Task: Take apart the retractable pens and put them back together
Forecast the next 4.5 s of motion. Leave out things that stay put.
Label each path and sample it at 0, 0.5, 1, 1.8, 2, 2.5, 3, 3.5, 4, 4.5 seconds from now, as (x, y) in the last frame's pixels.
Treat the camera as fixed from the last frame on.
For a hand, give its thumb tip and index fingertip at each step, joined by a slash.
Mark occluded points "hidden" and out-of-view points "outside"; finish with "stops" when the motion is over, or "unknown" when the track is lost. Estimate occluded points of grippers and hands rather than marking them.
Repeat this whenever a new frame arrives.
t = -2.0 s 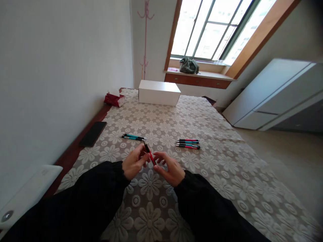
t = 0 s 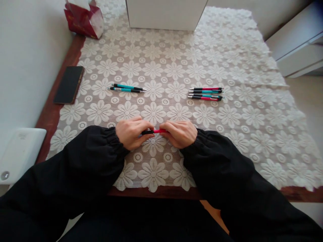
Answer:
red pen barrel: (161, 131) (160, 132) (167, 125) (181, 114) (181, 114) (181, 114) (181, 114) (181, 114) (178, 115) (173, 125)
black pen grip section: (147, 132) (146, 133) (145, 126) (151, 133) (149, 129) (147, 126) (144, 127) (147, 124) (143, 125) (149, 123)
thin white ink refill: hidden hidden (154, 126) (156, 131) (158, 126) (159, 125) (158, 130) (162, 129) (170, 132) (170, 132)
left hand: (155, 137)/(151, 131) (154, 135)/(150, 133) (149, 127)/(147, 127) (154, 136)/(156, 132) (152, 132)/(154, 129) (149, 128)/(152, 126) (153, 134)/(151, 130) (149, 133)/(148, 134) (140, 128)/(145, 123) (148, 132)/(148, 130)
right hand: (158, 134)/(159, 132) (160, 133)/(159, 131) (164, 127)/(165, 126) (159, 132)/(159, 131) (165, 129)/(161, 130) (171, 127)/(165, 127) (169, 132)/(162, 131) (167, 129)/(165, 130) (178, 118)/(176, 115) (177, 122)/(172, 121)

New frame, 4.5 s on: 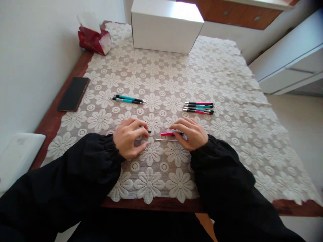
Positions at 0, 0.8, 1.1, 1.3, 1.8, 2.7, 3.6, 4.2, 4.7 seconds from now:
red pen barrel: (170, 134) (166, 134) (172, 134) (171, 132) (173, 132) (174, 129) stops
left hand: (147, 140)/(146, 138) (146, 139)/(145, 140) (146, 142)/(146, 140) (146, 141)/(145, 141) (145, 141)/(146, 140) (134, 139)/(125, 145) (142, 137)/(133, 147) (148, 148)/(126, 152) (134, 138)/(131, 156)
right hand: (174, 131)/(170, 131) (165, 141)/(168, 141) (170, 134)/(170, 132) (171, 133)/(170, 133) (175, 132)/(173, 132) (179, 134)/(188, 144) (175, 136)/(183, 146) (174, 129)/(167, 122) (170, 129)/(167, 126)

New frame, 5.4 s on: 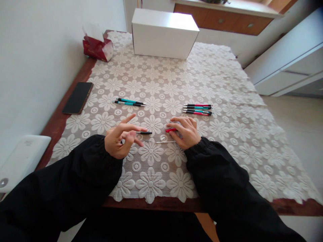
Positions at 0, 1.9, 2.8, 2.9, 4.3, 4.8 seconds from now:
red pen barrel: (172, 130) (172, 130) (170, 130) (172, 128) (151, 145) (152, 146)
thin white ink refill: (167, 142) (167, 142) (167, 142) (167, 142) (161, 141) (160, 141)
left hand: (134, 132)/(140, 131) (129, 129)/(135, 125) (141, 135)/(146, 136) (142, 136)/(147, 137) (152, 149)/(159, 145) (152, 150)/(158, 145)
right hand: (170, 131)/(167, 128) (184, 130)/(188, 113) (172, 128)/(168, 130) (173, 129)/(170, 130) (168, 141)/(161, 142) (162, 147)/(160, 146)

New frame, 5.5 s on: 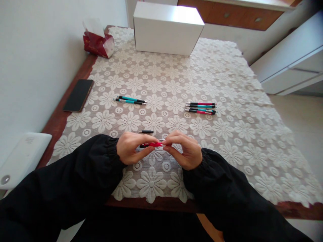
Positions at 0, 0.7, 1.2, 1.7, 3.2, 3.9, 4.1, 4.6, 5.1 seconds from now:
red pen barrel: (153, 145) (153, 146) (151, 150) (152, 148) (152, 144) (147, 134) (148, 143) stops
thin white ink refill: (162, 141) (162, 142) (161, 142) (160, 142) (174, 147) (143, 123) (149, 144) (157, 143) (164, 142)
left hand: (154, 150)/(159, 145) (154, 151)/(160, 145) (152, 151)/(155, 147) (153, 151)/(157, 147) (152, 147)/(158, 145) (147, 139)/(148, 133) (149, 145)/(151, 139) (149, 145)/(153, 141) (152, 148)/(155, 145)
right hand: (164, 147)/(162, 146) (163, 147)/(160, 145) (164, 147)/(161, 145) (163, 146)/(161, 145) (185, 148)/(184, 148) (156, 149)/(151, 147) (155, 151)/(148, 144) (156, 148)/(151, 145) (162, 144)/(158, 147)

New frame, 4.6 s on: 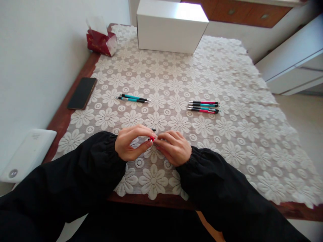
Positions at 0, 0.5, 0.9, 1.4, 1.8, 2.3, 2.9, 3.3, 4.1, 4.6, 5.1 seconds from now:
red pen barrel: (151, 138) (152, 141) (152, 141) (153, 140) (152, 141) (152, 141) (153, 142) (153, 143) (153, 142) (153, 141) (147, 133)
thin white ink refill: (159, 140) (166, 139) (173, 138) (174, 138) (174, 138) (173, 138) (171, 139) (171, 140) (170, 141) (172, 139) (160, 126)
left hand: (152, 142)/(155, 138) (154, 145)/(158, 142) (153, 144)/(158, 141) (154, 144)/(160, 141) (155, 144)/(160, 142) (155, 144)/(161, 141) (155, 145)/(161, 143) (156, 146)/(162, 144) (157, 146)/(162, 144) (156, 145)/(160, 142) (149, 138)/(151, 133)
right hand: (158, 146)/(153, 143) (164, 142)/(160, 145) (193, 133)/(191, 133) (194, 137)/(193, 135) (189, 137)/(188, 135) (184, 138)/(183, 136) (176, 141)/(176, 139) (177, 142)/(179, 141) (176, 141)/(178, 141) (170, 143)/(173, 138) (152, 150)/(149, 138)

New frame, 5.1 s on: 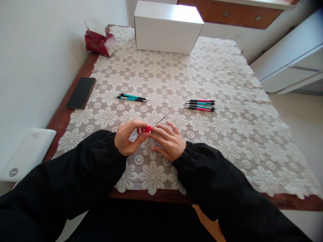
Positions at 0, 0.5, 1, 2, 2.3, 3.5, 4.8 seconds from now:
red pen barrel: (146, 130) (148, 133) (150, 136) (150, 136) (150, 137) (151, 138) (153, 134)
black pen grip section: (154, 131) (157, 134) (172, 125) (186, 126) (179, 128) (167, 136) (165, 134)
thin white ink refill: (158, 122) (165, 128) (166, 131) (168, 132) (165, 134) hidden hidden
left hand: (148, 134)/(150, 129) (150, 137)/(153, 134) (151, 138)/(155, 136) (153, 139)/(156, 136) (153, 139)/(157, 137) (155, 140)/(159, 139) (156, 136)/(158, 134)
right hand: (151, 147)/(148, 136) (157, 139)/(159, 140) (171, 128)/(168, 126) (191, 128)/(191, 125) (184, 130)/(184, 127) (171, 139)/(172, 139) (169, 135)/(169, 136)

